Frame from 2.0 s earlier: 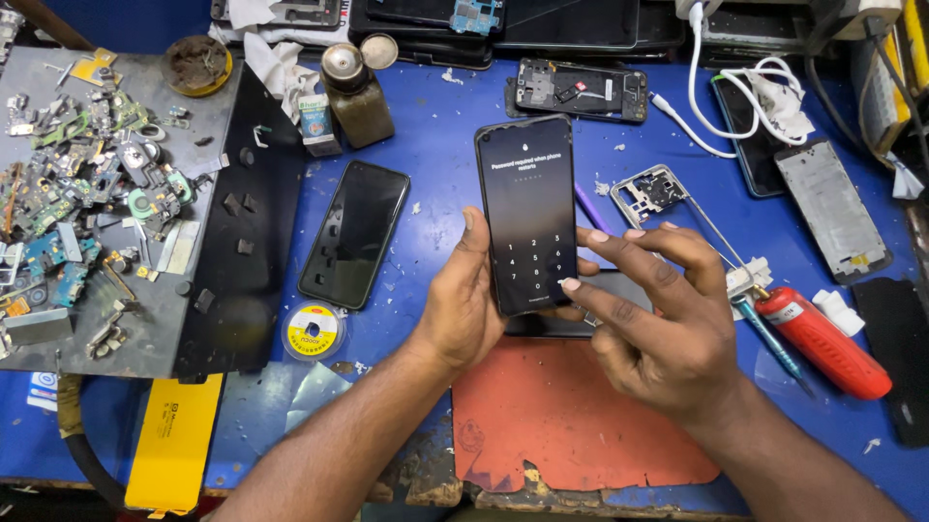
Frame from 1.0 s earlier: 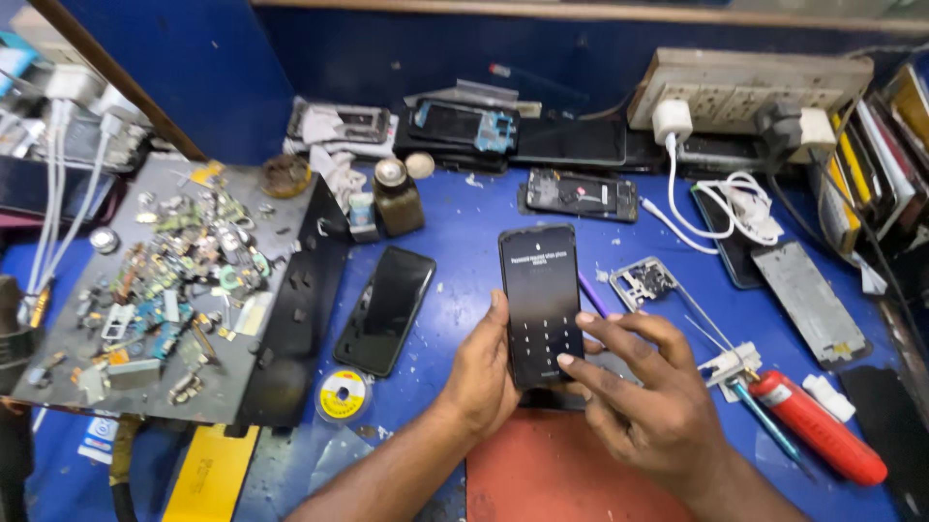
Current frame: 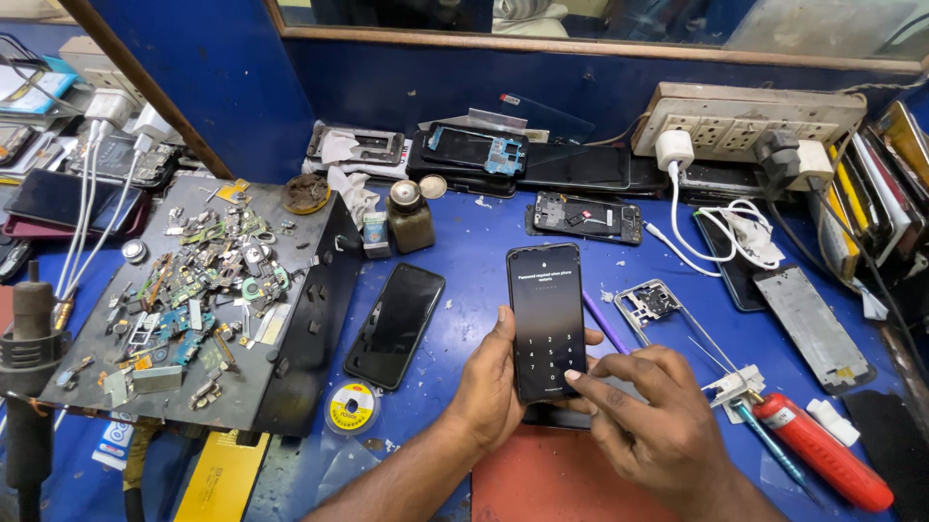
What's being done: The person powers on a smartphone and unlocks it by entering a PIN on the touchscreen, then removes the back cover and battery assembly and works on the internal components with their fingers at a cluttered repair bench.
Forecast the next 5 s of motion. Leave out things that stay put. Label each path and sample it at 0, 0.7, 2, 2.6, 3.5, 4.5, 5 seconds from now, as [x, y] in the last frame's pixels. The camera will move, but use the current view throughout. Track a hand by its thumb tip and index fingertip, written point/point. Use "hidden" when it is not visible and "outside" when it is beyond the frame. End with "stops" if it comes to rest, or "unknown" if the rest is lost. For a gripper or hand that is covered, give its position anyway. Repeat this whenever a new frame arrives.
right hand: [596, 409]/[575, 374] [588, 420]/[559, 385] [600, 401]/[577, 372] [603, 399]/[578, 366] [591, 413]/[569, 384] [563, 425]/[544, 371] [568, 422]/[555, 363]

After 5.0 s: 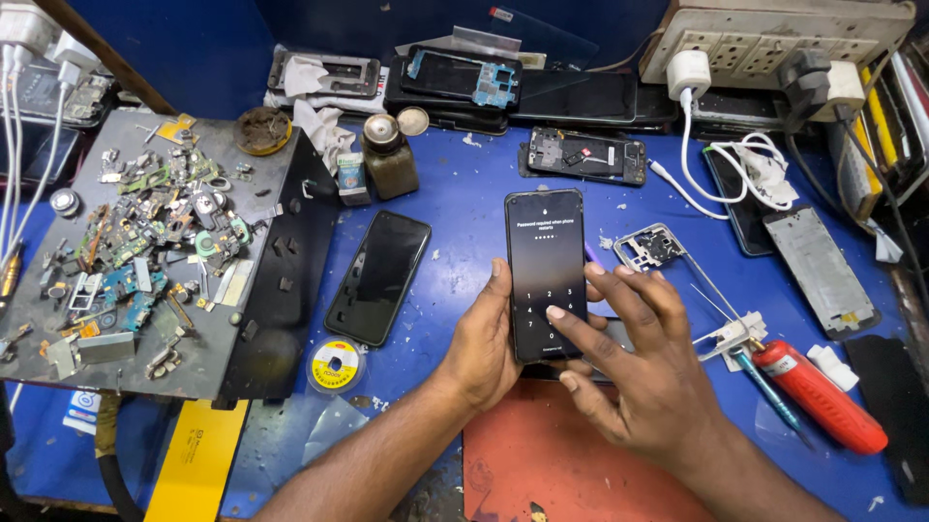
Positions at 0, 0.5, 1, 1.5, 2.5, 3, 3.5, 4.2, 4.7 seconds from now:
right hand: [566, 375]/[554, 315] [578, 364]/[577, 316] [670, 290]/[664, 225] [586, 368]/[567, 350] [576, 383]/[553, 360] stops

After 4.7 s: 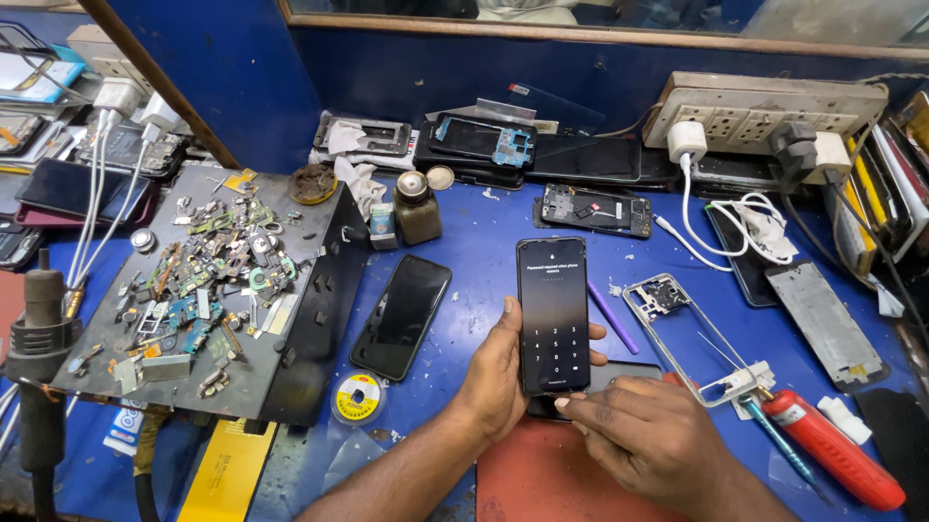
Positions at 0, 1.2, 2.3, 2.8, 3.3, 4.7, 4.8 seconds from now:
black smartphone with PIN screen: [553, 316] [533, 293] hidden hidden hidden hidden hidden
left hand: [504, 295]/[582, 306] [508, 314]/[551, 270] unknown
right hand: [585, 426]/[565, 402] [594, 422]/[573, 402] [583, 415]/[573, 400] [587, 416]/[571, 398] [614, 385]/[611, 373] [761, 300]/[756, 284] [833, 285]/[837, 268]

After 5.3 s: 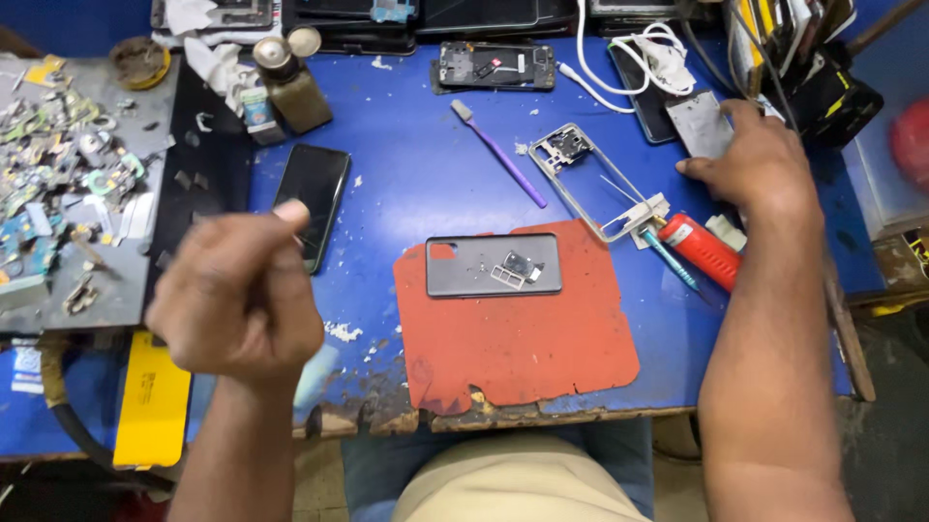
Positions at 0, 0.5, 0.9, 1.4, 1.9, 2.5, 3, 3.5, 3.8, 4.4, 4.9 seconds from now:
phone chassis with silver metal plate: [707, 133] [681, 124] [480, 375] [493, 353] [500, 348] [500, 349] [493, 356] [493, 360] [491, 361] [486, 334] [490, 313]
left hand: [271, 221]/[279, 209] [347, 407]/[353, 392] [372, 391]/[375, 379] [334, 386]/[339, 366] [15, 228]/outside outside [346, 352]/[350, 329] [469, 452]/[463, 413] [441, 410]/[416, 316] [438, 366]/[425, 317] [445, 330]/[409, 278]
right hand: [683, 174]/[733, 103] [669, 198]/[706, 103] [507, 416]/[475, 339] [534, 383]/[535, 340] [558, 348]/[557, 342] [561, 341]/[559, 328] [558, 362]/[559, 353] [539, 460]/[538, 460] [605, 361]/[607, 351] [611, 341]/[617, 337] [539, 334]/[543, 310]

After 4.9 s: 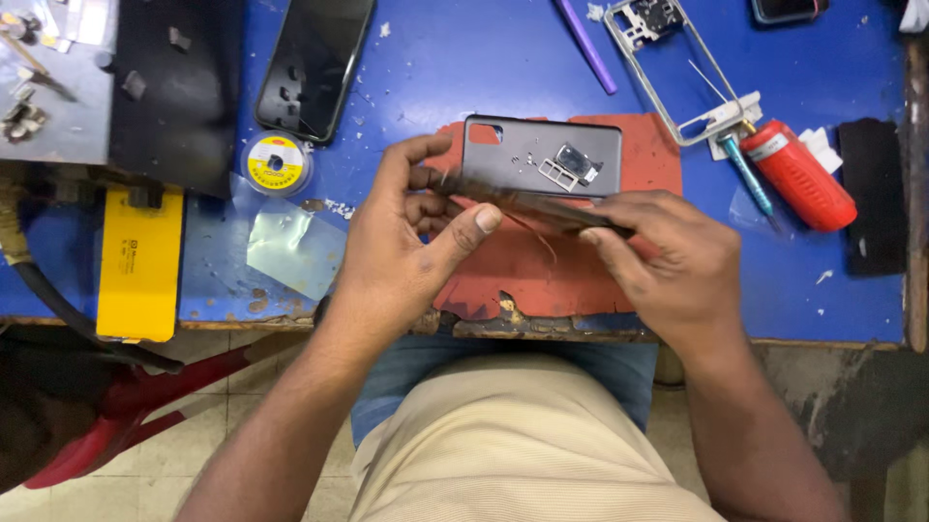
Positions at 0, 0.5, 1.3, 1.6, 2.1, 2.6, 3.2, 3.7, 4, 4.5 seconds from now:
phone chassis with silver metal plate: [534, 206] [523, 196] [543, 211] [550, 213] [556, 246] [550, 252] [539, 251] stops
small metal blade: hidden hidden hidden hidden hidden hidden [509, 260] [487, 261] stops
left hand: [487, 215]/[447, 150] [541, 242]/[515, 195] [548, 254]/[532, 204] [521, 241]/[527, 225] [480, 267]/[463, 186] [491, 308]/[486, 192] [484, 305]/[461, 178] [481, 304]/[454, 169] stops
right hand: [590, 236]/[601, 208] [597, 258]/[589, 239] [593, 271]/[590, 251] [602, 269]/[592, 248] [618, 253]/[612, 246] [624, 269]/[621, 252] [517, 236]/[509, 220] [495, 239]/[493, 225] [496, 239]/[490, 227] [497, 243]/[488, 231]

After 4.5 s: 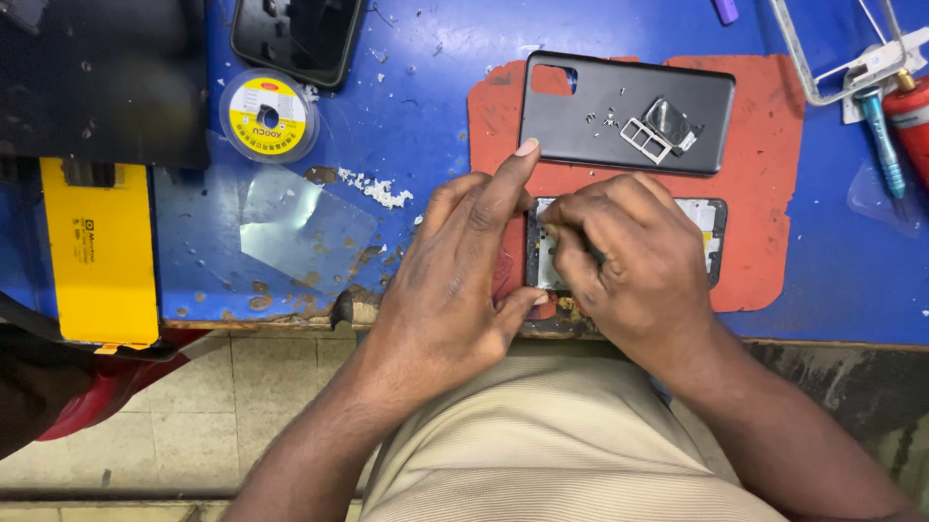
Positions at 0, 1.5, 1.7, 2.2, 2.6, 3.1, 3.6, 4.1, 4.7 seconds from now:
small metal blade: [549, 249] [554, 262] [561, 255] [556, 264] [557, 263] [544, 278] stops
left hand: [535, 305]/[522, 141] [537, 303]/[537, 152] [539, 303]/[535, 153] [538, 303]/[534, 151] [538, 302]/[534, 150] [534, 301]/[537, 152] stops
right hand: [563, 231]/[555, 218] [574, 252]/[565, 238] [577, 250]/[564, 236] [578, 252]/[565, 237] [578, 255]/[568, 242] [561, 278]/[556, 259] [564, 270]/[558, 255] stops

